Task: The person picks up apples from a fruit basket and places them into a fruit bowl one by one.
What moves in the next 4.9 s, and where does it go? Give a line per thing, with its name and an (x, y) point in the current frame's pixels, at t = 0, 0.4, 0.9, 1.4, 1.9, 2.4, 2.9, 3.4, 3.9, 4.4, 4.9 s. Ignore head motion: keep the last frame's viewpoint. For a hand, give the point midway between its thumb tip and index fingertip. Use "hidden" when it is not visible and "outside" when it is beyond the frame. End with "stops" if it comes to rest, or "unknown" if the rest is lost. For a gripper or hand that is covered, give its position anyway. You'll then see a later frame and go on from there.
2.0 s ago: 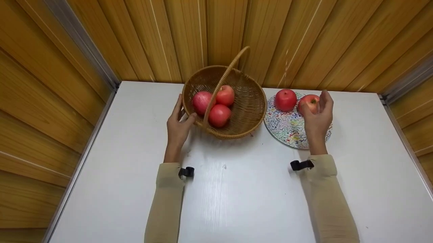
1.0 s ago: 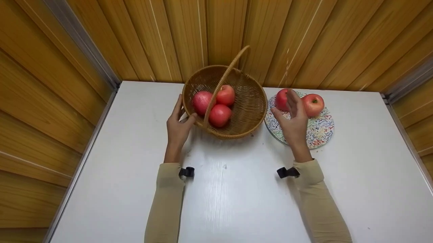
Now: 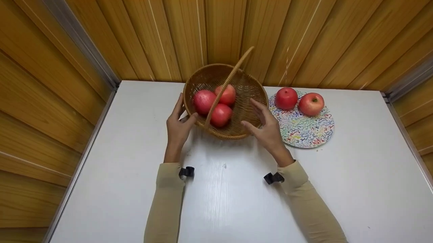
red apple: (221, 115) (221, 115) (221, 115) (235, 124) (236, 124) (241, 116) (253, 108) (274, 102) (289, 102) (294, 103) (296, 105)
right hand: (251, 114) (249, 115) (245, 122) (239, 123) (239, 124) (244, 117) (256, 109) (277, 103) (290, 100) (298, 101) (299, 103)

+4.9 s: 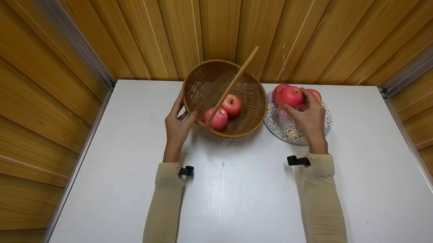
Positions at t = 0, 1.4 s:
red apple: (290, 98) (284, 110)
right hand: (296, 99) (290, 110)

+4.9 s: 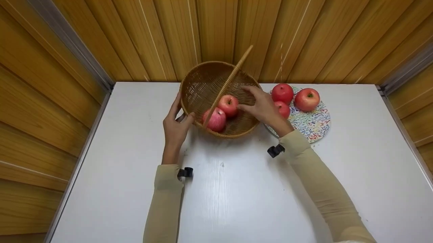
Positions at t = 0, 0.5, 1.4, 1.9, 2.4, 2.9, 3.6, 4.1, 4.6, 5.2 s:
red-yellow apple: (228, 105) (228, 105) (228, 105) (228, 105) (229, 102) (229, 100) (231, 96) (236, 94) (246, 96) (262, 100)
right hand: (243, 98) (237, 101) (232, 106) (231, 106) (232, 103) (232, 101) (235, 98) (243, 95) (254, 98) (270, 102)

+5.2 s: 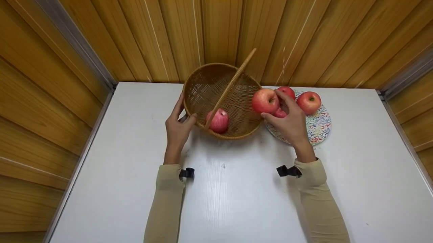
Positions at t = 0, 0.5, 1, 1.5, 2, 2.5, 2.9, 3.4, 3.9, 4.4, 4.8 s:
red-yellow apple: (265, 102) (275, 104) (286, 104) (297, 105) (309, 105) (318, 109) (323, 112) (326, 115) (326, 117) stops
right hand: (273, 104) (282, 106) (293, 106) (303, 107) (316, 107) (326, 110) (331, 112) (334, 115) (334, 117) stops

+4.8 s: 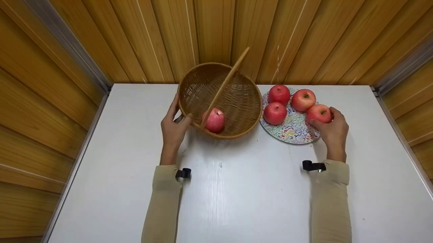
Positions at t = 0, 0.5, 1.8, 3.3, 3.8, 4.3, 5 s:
right hand: (327, 115) (326, 114) (314, 105) (269, 110) (254, 113) (241, 113) (226, 113)

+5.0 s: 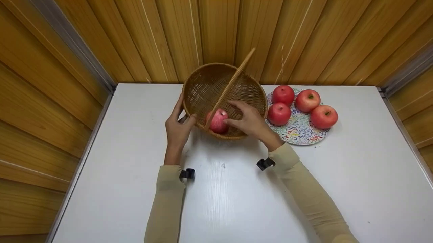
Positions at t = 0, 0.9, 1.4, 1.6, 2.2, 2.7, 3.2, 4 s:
pinkish-red apple: (218, 121) (218, 121) (218, 122) (218, 120) (219, 118) (220, 116) (225, 112) (239, 108)
right hand: (230, 113) (222, 119) (222, 120) (222, 119) (224, 118) (226, 116) (231, 112) (246, 109)

